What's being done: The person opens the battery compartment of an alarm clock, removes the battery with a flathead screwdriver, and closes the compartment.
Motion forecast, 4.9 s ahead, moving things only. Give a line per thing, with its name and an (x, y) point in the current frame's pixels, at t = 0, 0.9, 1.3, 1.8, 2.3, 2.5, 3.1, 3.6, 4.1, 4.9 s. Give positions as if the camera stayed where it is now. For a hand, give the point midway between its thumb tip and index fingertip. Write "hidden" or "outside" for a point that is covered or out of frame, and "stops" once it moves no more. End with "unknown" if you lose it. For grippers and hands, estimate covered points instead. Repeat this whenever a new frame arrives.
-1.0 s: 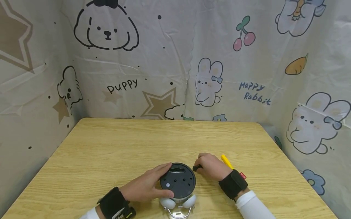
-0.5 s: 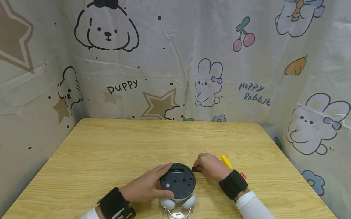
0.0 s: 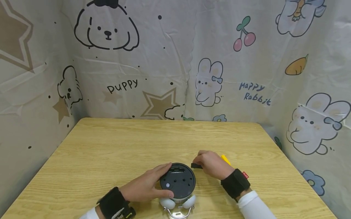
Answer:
black plastic battery cover: (196, 165) (189, 163) (182, 164) (178, 168) stops
right hand: (191, 162) (183, 159) (179, 161) (174, 162) (172, 164) (173, 164) (172, 165) (172, 166) (171, 168) (169, 171)

